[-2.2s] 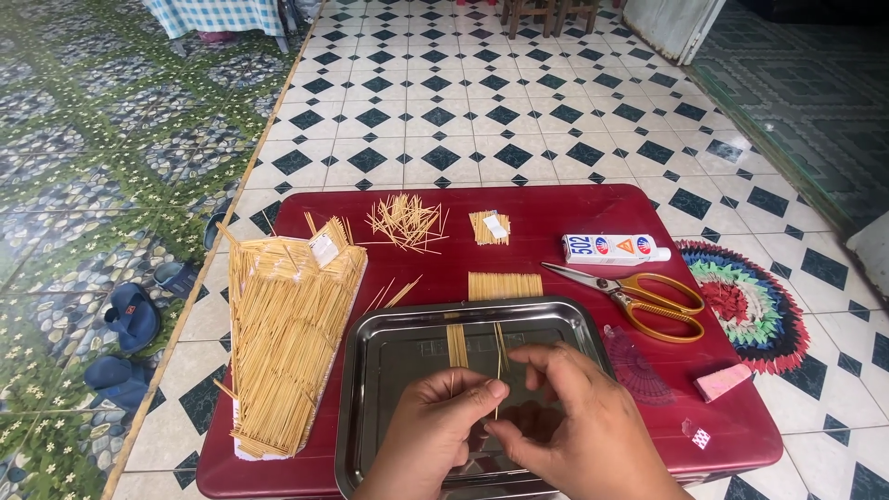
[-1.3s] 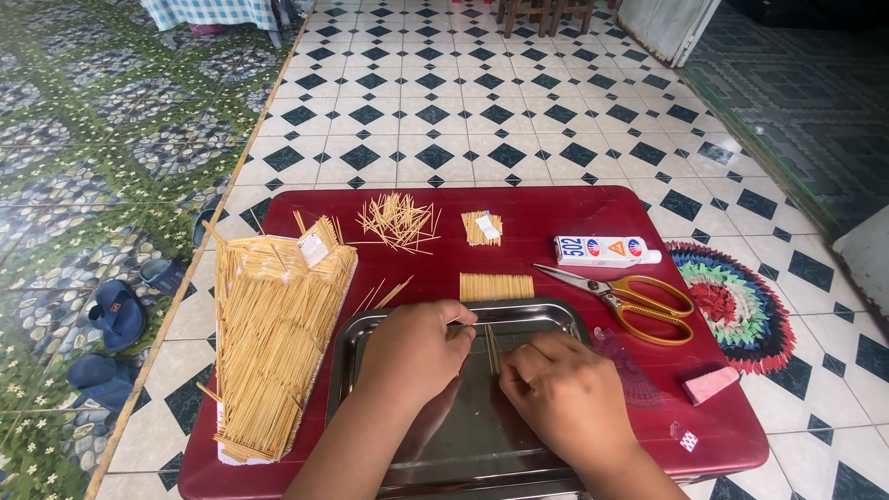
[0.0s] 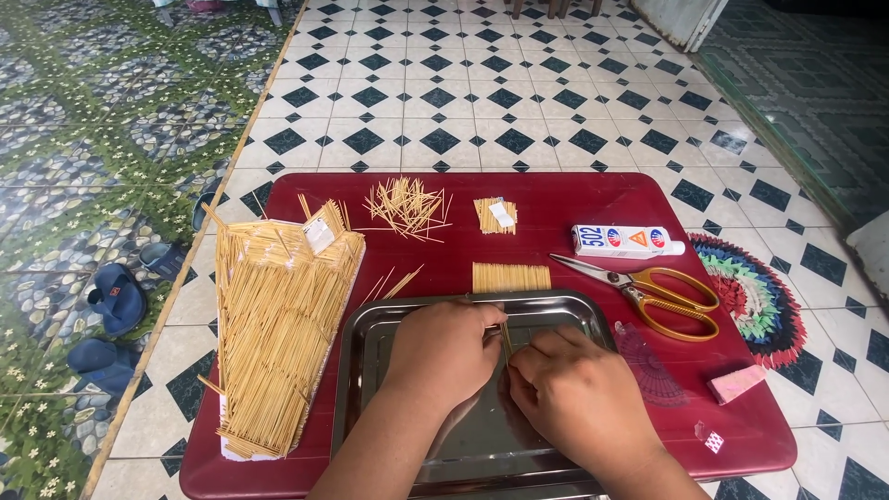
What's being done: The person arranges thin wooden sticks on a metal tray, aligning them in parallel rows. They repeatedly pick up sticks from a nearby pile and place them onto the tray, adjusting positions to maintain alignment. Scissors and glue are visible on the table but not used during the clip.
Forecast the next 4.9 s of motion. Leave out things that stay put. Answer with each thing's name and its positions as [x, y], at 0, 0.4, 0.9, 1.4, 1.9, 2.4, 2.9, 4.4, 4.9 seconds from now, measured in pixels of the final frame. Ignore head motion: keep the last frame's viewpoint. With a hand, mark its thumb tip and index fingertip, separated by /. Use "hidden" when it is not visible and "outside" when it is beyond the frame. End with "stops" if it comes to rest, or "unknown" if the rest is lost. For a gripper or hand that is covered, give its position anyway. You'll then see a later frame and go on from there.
left hand: [496, 336]/[502, 317] [498, 340]/[500, 320] [498, 339]/[501, 321] [498, 339]/[502, 321] [492, 330]/[498, 319] [478, 367]/[480, 353] [492, 389]/[494, 385] [491, 393]/[505, 364] [494, 405]/[514, 360]
right hand: [518, 362]/[535, 379] [518, 369]/[529, 381] [514, 377]/[521, 375] [518, 382]/[524, 375] [538, 362]/[530, 346] [531, 377]/[523, 355] [532, 373]/[515, 333] [570, 364]/[548, 333] [524, 389]/[522, 398]

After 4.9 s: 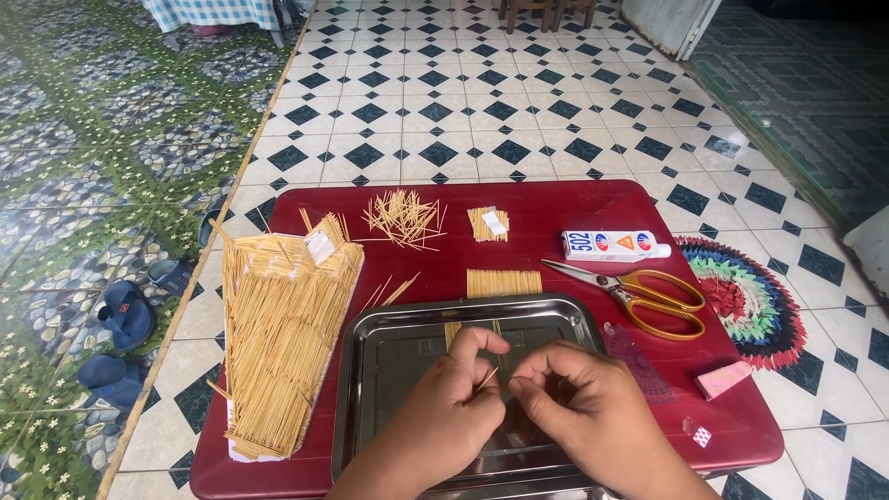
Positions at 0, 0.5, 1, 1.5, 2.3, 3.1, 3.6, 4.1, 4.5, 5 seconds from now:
thin wooden stick: [486, 381] [494, 390] [500, 359] [509, 371] [510, 365] [498, 369] [490, 386] [434, 284] [439, 295] [439, 295]
left hand: [488, 401]/[508, 359] [509, 406]/[510, 355] [504, 368]/[504, 348] [516, 368]/[515, 377] [515, 376]/[517, 384] [506, 373]/[504, 389] [478, 391]/[477, 408] [434, 275]/[422, 280] [380, 298]/[380, 268] [400, 296]/[389, 286]
right hand: [517, 386]/[515, 394] [512, 398]/[507, 380] [532, 378]/[536, 395] [531, 382]/[516, 336] [544, 377]/[536, 335] [531, 393]/[520, 380] [545, 373]/[535, 360] [549, 363]/[539, 352] [554, 357]/[544, 346] [556, 354]/[546, 345]

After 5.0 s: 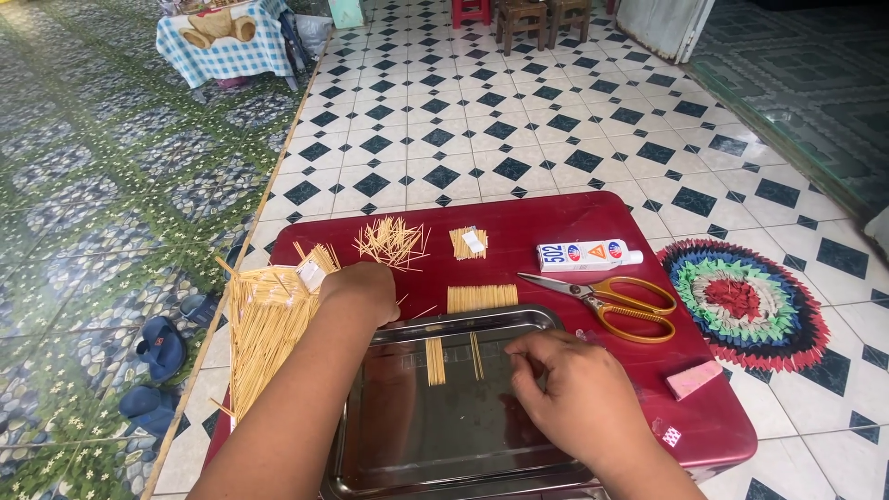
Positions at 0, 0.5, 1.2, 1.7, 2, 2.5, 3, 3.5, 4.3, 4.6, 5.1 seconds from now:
thin wooden stick: hidden hidden [454, 395] [462, 397] [463, 399] [462, 393] [464, 398] [471, 405] [473, 407] [471, 403] [473, 397]
small bunch of wooden sticks: hidden hidden [442, 397] [446, 396] [448, 399] [446, 397] [449, 398] [446, 397] [458, 404] [457, 402] [389, 315]
left hand: [386, 317]/[377, 308] [393, 312]/[381, 306] [451, 388]/[454, 403] [458, 389]/[457, 404] [460, 392]/[463, 402] [457, 386]/[457, 402] [459, 390]/[463, 403] [457, 389]/[461, 401] [470, 401]/[469, 412] [468, 400]/[470, 414] [391, 314]/[396, 329]
right hand: [520, 362]/[513, 355] [520, 363]/[512, 355] [461, 415]/[467, 430] [469, 408]/[472, 427] [467, 409]/[471, 428] [472, 412]/[472, 428] [471, 418]/[472, 429] [484, 430]/[484, 437] [489, 437]/[488, 444] [487, 436]/[485, 444] [488, 428]/[493, 432]

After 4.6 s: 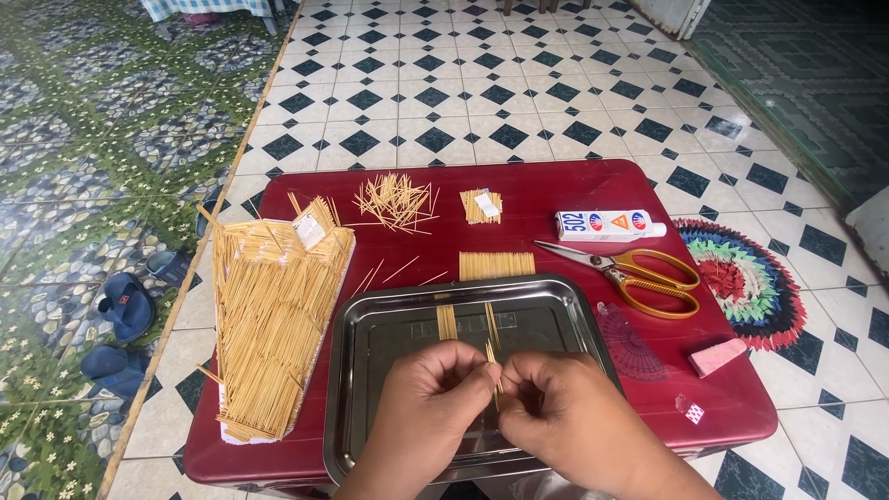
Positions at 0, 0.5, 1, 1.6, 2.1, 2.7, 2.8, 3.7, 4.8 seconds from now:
thin wooden stick: [497, 375] [497, 368] [509, 352] [499, 347] [486, 355] [489, 342] [485, 357] [497, 335] [486, 334]
small bunch of wooden sticks: [492, 375] [410, 276] [405, 274] stops
left hand: [496, 372]/[498, 387] [408, 276]/[411, 293] [404, 278]/[400, 268] [501, 354]/[501, 364] [485, 366]/[485, 379] [490, 374]/[490, 385] [486, 365]/[485, 377] [494, 336]/[501, 351] [463, 305]/[466, 299]
right hand: [513, 411]/[511, 419] [512, 402]/[519, 407] [517, 381]/[527, 394] [502, 375]/[502, 388] [523, 375]/[494, 336] [519, 390]/[481, 341] [524, 381]/[496, 341] [520, 352]/[523, 347] [499, 327]/[511, 346]

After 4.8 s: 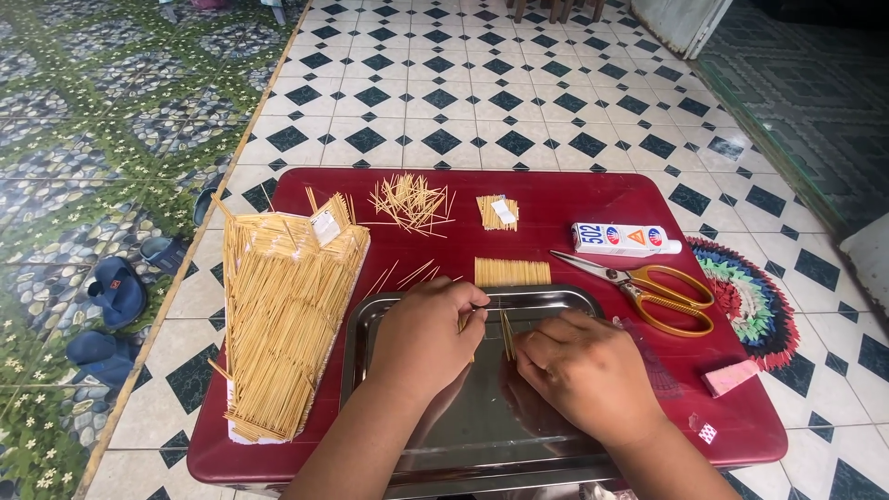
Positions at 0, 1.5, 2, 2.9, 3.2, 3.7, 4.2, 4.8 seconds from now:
left hand: [481, 311]/[483, 305] [504, 344]/[500, 315] [505, 343]/[499, 316] [514, 352]/[503, 312] [510, 347]/[498, 313] [483, 338]/[481, 309] [467, 354]/[465, 337] [490, 384]/[460, 325]
right hand: [519, 336]/[530, 356] [532, 361]/[512, 346] [531, 363]/[511, 346] [540, 369]/[514, 344] [543, 368]/[519, 338] [538, 371]/[516, 339] [531, 370]/[518, 329] [516, 375]/[505, 343]

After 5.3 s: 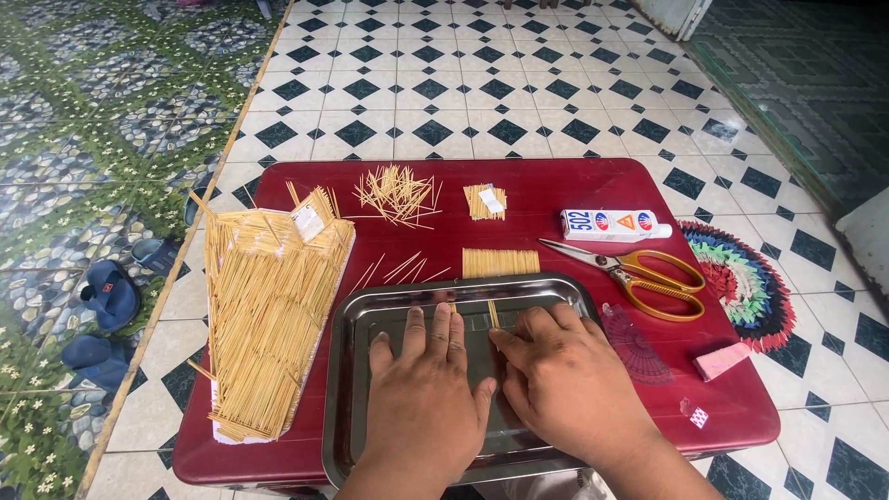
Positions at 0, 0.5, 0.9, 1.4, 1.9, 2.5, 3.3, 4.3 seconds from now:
right hand: [504, 368]/[496, 333] [501, 364]/[496, 331] [504, 363]/[500, 330] [503, 362]/[497, 323] [502, 362]/[498, 325] [512, 355]/[497, 317] [501, 348]/[506, 342] [519, 345]/[499, 335]

